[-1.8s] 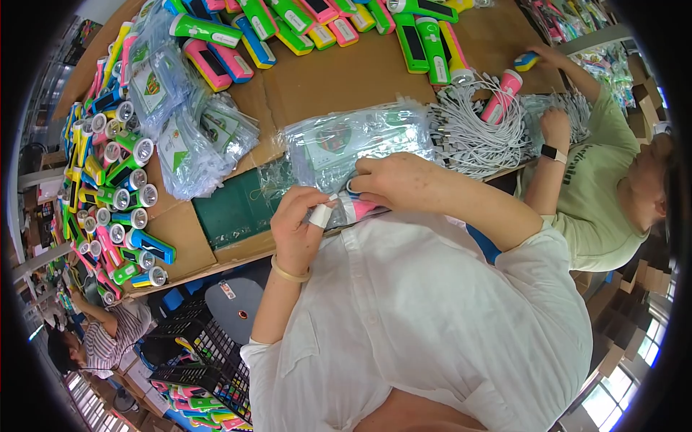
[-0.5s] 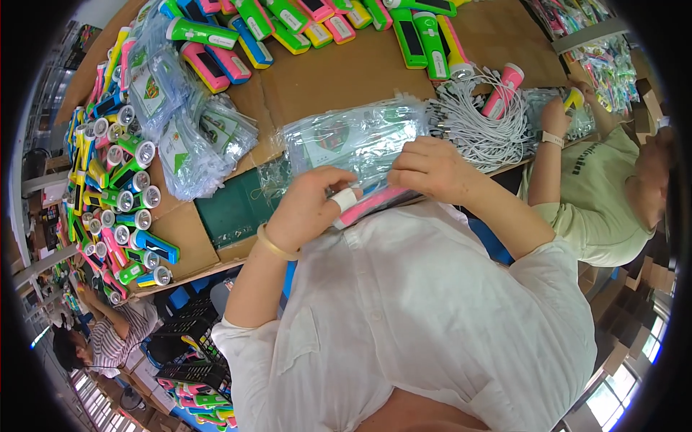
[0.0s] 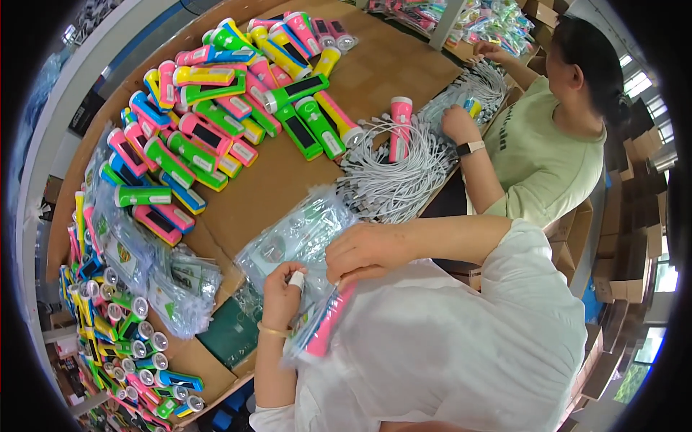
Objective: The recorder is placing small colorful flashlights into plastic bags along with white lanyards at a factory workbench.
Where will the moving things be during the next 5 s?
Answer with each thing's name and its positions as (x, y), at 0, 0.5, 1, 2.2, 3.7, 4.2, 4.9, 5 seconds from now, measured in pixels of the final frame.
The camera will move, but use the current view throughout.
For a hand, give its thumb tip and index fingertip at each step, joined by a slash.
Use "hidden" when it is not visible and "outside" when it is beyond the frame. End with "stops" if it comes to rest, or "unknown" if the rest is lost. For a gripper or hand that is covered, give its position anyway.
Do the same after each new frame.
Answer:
pink and blue flashlight: (328, 321) (349, 96) hidden hidden hidden hidden hidden hidden
pink and green flashlight: (192, 151) (192, 151) (192, 151) (192, 151) (319, 279) (335, 270) (330, 274) (329, 274)
clear plastic bag: (320, 318) (347, 88) hidden hidden hidden hidden hidden hidden
clear plastic bag: hidden hidden hidden (316, 274) (320, 286) (336, 272) stops
white cable lanyard: hidden hidden hidden hidden hidden (391, 130) (333, 252) (335, 245)
left hand: (300, 274)/(303, 270) (302, 275)/(300, 273) (299, 273)/(296, 271) (289, 298)/(286, 293) (300, 297)/(295, 295) (300, 290)/(294, 287) (301, 295)/(295, 291) (301, 296)/(295, 292)
right hand: (343, 289)/(340, 281) (359, 66)/(353, 68) (292, 142)/(282, 129) (306, 264)/(302, 261) (346, 258)/(330, 253) (404, 126)/(408, 124) (345, 220)/(362, 221) (351, 213)/(367, 216)

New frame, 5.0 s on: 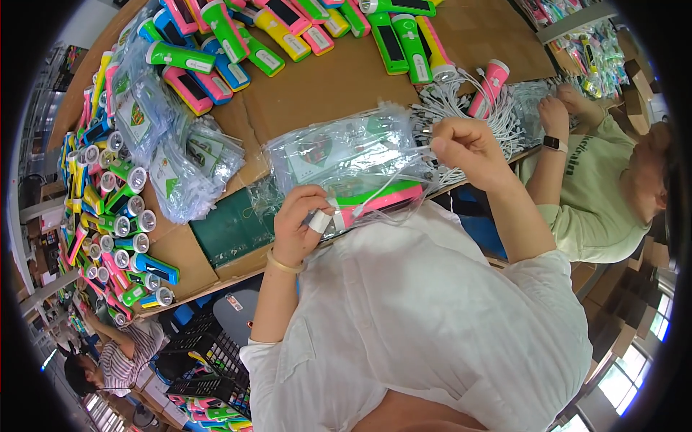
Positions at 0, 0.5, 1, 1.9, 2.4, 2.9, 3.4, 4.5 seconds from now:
pink and green flashlight: (376, 200) (370, 203) (352, 214) (389, 137) hidden hidden hidden hidden
clear plastic bag: (374, 204) (370, 208) (340, 215) (381, 126) hidden hidden hidden hidden
clear plastic bag: hidden hidden hidden hidden (363, 165) (352, 173) (336, 178) (325, 185)
white cable lanyard: (398, 171) (387, 199) (325, 203) hidden hidden hidden hidden hidden
left hand: (328, 211)/(325, 205) (330, 210)/(325, 204) (316, 211)/(309, 204) (295, 176)/(293, 168) (315, 127)/(314, 122) (311, 148)/(309, 138) (287, 177)/(281, 170) (336, 210)/(345, 203)
right hand: (432, 146)/(445, 157) (412, 200)/(424, 199) (342, 199)/(351, 188) (437, 105)/(438, 109) unknown

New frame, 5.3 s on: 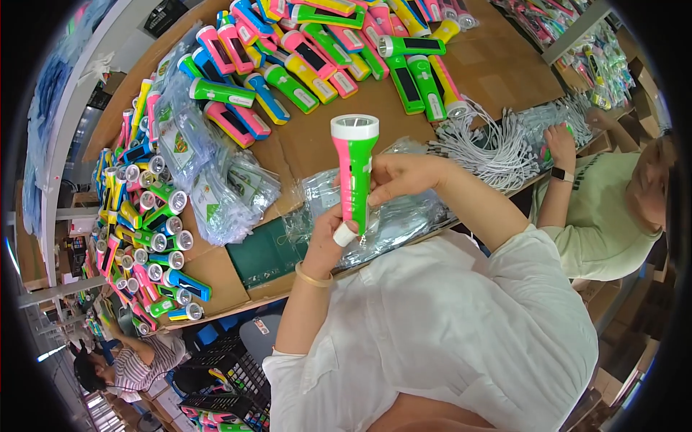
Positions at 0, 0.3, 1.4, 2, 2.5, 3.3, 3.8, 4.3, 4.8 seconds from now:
pink and green flashlight: (355, 173) (344, 172) (375, 197) (402, 203) (404, 201) (399, 204) (392, 204) (386, 209) (386, 209)
clear plastic bag: (391, 218) (391, 218) (380, 226) (403, 209) (404, 205) (400, 210) (394, 211) (389, 216) (389, 216)
white cable lanyard: hidden hidden hidden (476, 112) (483, 109) (445, 123) (425, 182) (396, 195) (375, 204)
left hand: (348, 220)/(363, 214) (367, 215)/(353, 205) (347, 235)/(347, 229) (352, 224)/(351, 219) (350, 228)/(348, 224) (356, 233)/(351, 227) (357, 233)/(351, 227) (349, 229)/(340, 220) (344, 233)/(341, 224)
right hand: (370, 206)/(339, 187) (349, 200)/(346, 153) (395, 201)/(375, 182) (482, 124)/(487, 120) (498, 120)/(503, 123) (487, 107)/(485, 117) (461, 157)/(466, 158) (426, 201)/(437, 190) (399, 196)/(410, 186)

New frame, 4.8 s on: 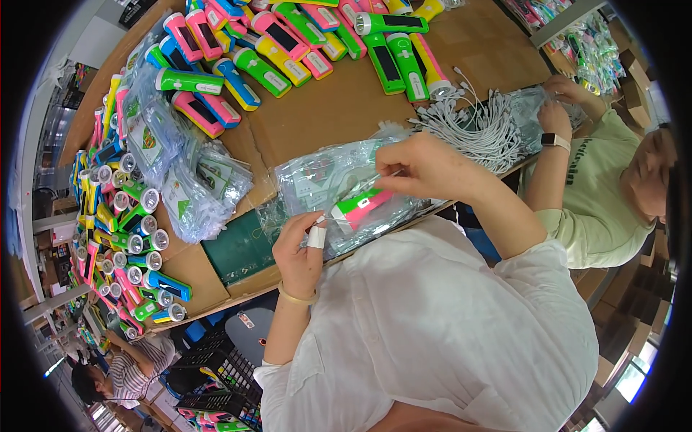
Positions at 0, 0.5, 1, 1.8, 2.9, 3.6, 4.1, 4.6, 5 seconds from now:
pink and green flashlight: (364, 203) (410, 176) (394, 186) hidden hidden hidden hidden hidden hidden
pink and yellow flashlight: (281, 35) (281, 35) (281, 35) (281, 35) (281, 35) (281, 35) (270, 30) (307, 96) (352, 188)
clear plastic bag: (370, 211) (358, 230) (387, 189) hidden hidden hidden hidden hidden hidden
clear plastic bag: hidden hidden hidden (355, 192) (347, 200) (353, 204) (371, 201) (373, 200) (361, 219)
left hand: (322, 224)/(318, 215) (319, 228)/(318, 218) (307, 210)/(307, 206) (314, 159)/(310, 159) (297, 204)/(292, 198) (296, 223)/(299, 209) (348, 240)/(360, 229) (338, 227)/(337, 221) (332, 225)/(326, 218)
right hand: (380, 184)/(393, 173) (330, 230)/(328, 215) (422, 170)/(426, 162) outside (330, 184)/(325, 178) (352, 185)/(353, 173) (277, 52)/(288, 36) (302, 135)/(302, 113) (375, 201)/(365, 175)

